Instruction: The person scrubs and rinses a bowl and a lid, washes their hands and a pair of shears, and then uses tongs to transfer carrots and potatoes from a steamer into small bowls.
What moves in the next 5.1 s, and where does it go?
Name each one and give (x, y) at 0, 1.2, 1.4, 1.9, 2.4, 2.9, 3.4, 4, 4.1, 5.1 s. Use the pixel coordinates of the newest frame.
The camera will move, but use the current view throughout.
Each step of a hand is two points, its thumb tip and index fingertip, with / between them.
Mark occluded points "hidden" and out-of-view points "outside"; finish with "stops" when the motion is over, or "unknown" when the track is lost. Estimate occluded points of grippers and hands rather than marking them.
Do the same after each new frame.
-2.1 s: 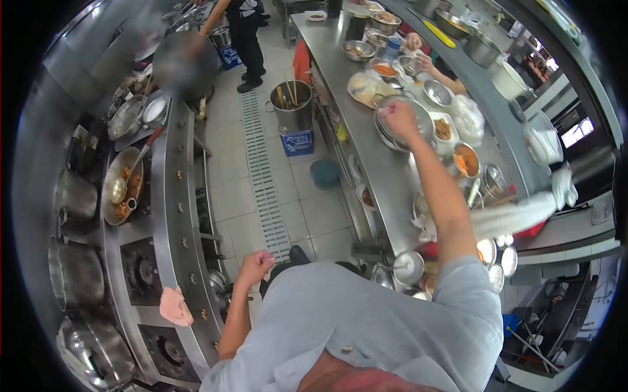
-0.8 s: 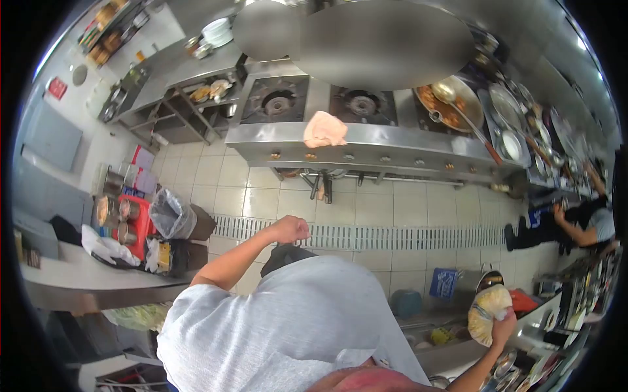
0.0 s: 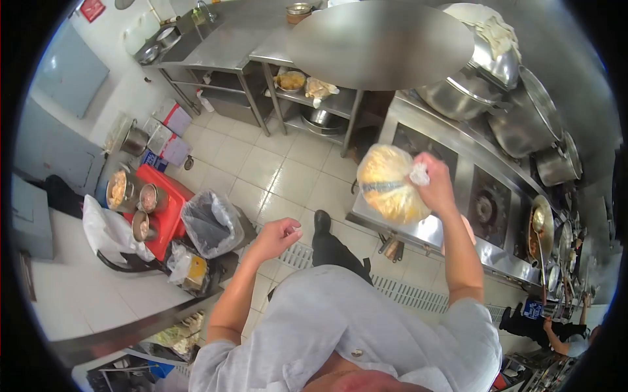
plastic bag of yellow food: (392, 184) (344, 55) stops
white cloth: (488, 26) (475, 25) (495, 45) (496, 46) (601, 101) (544, 202) (463, 195) (462, 127) stops
domed steel steamer lid: (486, 49) (486, 49) (486, 49) (474, 44) (562, 73) (522, 172) (452, 170) (452, 147) stops
metal tongs: hidden (386, 7) (386, 7) (386, 7) (386, 7) (386, 7) (386, 7) (386, 7) (384, 14) (470, 0)
left hand: (300, 234)/(298, 227) (274, 59)/(275, 62) (278, 59)/(279, 63) (297, 58)/(297, 62) (299, 62)/(300, 65) (314, 63)/(316, 67) (316, 61)/(316, 64) (281, 65)/(283, 69) (265, 70)/(267, 73) (290, 66)/(292, 71)
right hand: (410, 176)/(417, 168) outside (485, 8)/(497, 18) (495, 15)/(505, 23) unknown

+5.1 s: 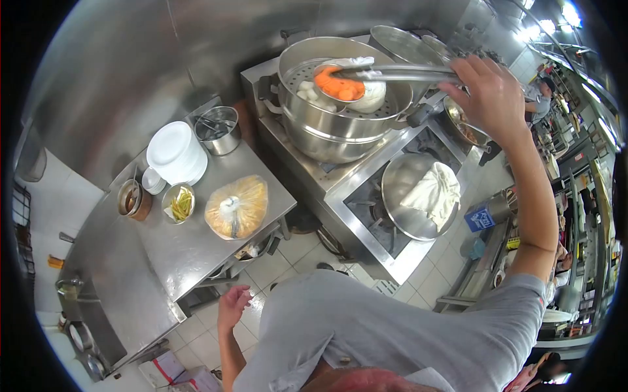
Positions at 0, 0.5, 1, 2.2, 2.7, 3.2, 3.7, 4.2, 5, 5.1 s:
metal tongs: (417, 73) (439, 86) (427, 82) (407, 71) (403, 79) (400, 77) (403, 73) (389, 45) (141, 194) (136, 215)
steel bowl of carrot slices: (339, 83) (339, 83) (339, 83) (336, 82) (338, 82) (331, 80) (333, 80) (315, 60) (134, 211) (134, 229)
left hand: (248, 293)/(248, 290) (279, 285)/(277, 280) (280, 288)/(279, 284) (278, 291)/(276, 285) (277, 291)/(276, 286) (276, 288)/(274, 284) (276, 288)/(275, 284) (277, 290)/(275, 286) (242, 330)/(243, 324) (238, 336)/(239, 330)
right hand: (450, 86)/(461, 73) (441, 95)/(451, 81) (429, 92)/(434, 77) (409, 74)/(410, 66) (408, 79)/(407, 75) (410, 77)/(408, 73) (413, 74)/(412, 70) (400, 49)/(404, 36) (152, 187)/(147, 184) (147, 208)/(144, 206)

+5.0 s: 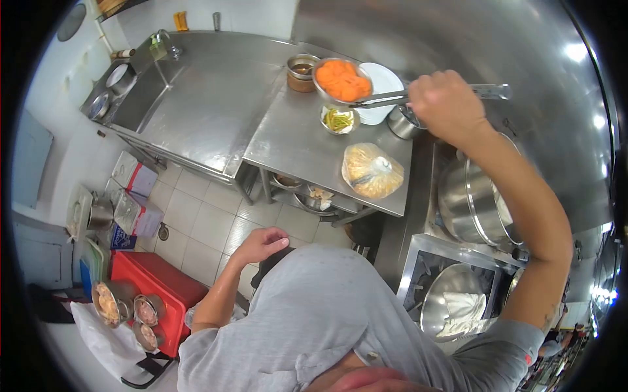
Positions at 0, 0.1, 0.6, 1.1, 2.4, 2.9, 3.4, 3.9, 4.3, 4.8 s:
metal tongs: (424, 96) (390, 93) (321, 97) (434, 101) (539, 225) (566, 208) (428, 83) (250, 100) (300, 78) (356, 141)
steel bowl of carrot slices: (342, 81) (317, 87) (284, 104) stops
steel bowl of peeled potatoes: (494, 180) (494, 180) (494, 180) (494, 180) (499, 184) (521, 156) (324, 65) (223, 116) stops
left hand: (286, 241)/(286, 238) (275, 240)/(275, 237) (246, 236)/(250, 235) (269, 216)/(272, 219) (370, 246)/(364, 246) (356, 242)/(352, 242) (291, 236)/(293, 236) (241, 237)/(247, 237) (246, 229)/(250, 230) (268, 215)/(270, 217)
right hand: (426, 102)/(427, 98) (392, 100)/(394, 97) (324, 108)/(325, 106) (417, 112)/(430, 104) (529, 229)/(536, 227) (556, 214)/(564, 210) (418, 99)/(431, 88) (249, 109)/(250, 106) (318, 98)/(337, 101) (370, 166)/(379, 157)

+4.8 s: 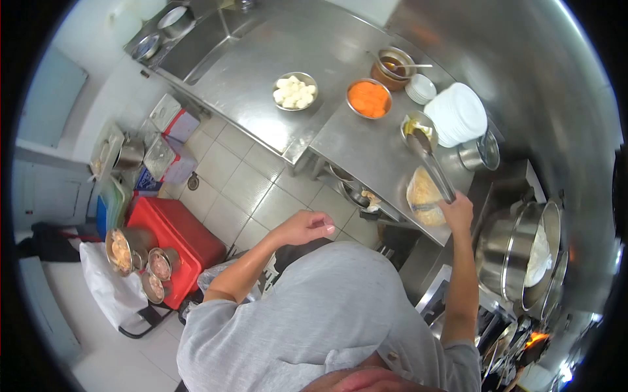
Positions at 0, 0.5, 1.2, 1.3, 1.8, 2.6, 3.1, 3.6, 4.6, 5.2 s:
plastic bag of yellow food: (426, 197) (426, 197) (558, 243) (561, 250) (532, 258) (533, 258) (534, 258) (534, 258) (534, 258) hidden
white cloth: (458, 345) (458, 345) (458, 345) (458, 345) (458, 345) (458, 345) (458, 345) (459, 345) (511, 387) (569, 284)
domed steel steamer lid: (453, 331) (453, 331) (453, 331) (453, 331) (453, 331) (453, 331) (453, 331) (452, 333) (507, 366) (547, 265)
metal tongs: (435, 171) (447, 161) (575, 267) (573, 273) (557, 218) (511, 173) (498, 158) (487, 145) stops
left hand: (332, 229)/(330, 228) (339, 231)/(338, 230) (377, 245)/(374, 243) (376, 246)/(374, 244) (383, 252)/(379, 250) (355, 248)/(354, 246) (336, 236)/(334, 238) (406, 239)/(401, 238) (422, 256)/(417, 254) (392, 249)/(388, 246)
right hand: (438, 201)/(449, 193) (454, 205)/(457, 201) (588, 255)/(585, 255) (587, 258)/(586, 259) (547, 253)/(550, 254) (524, 195)/(531, 193) (489, 162)/(495, 159) (468, 347)/(471, 354) (523, 389)/(523, 391) (583, 275)/(584, 276)

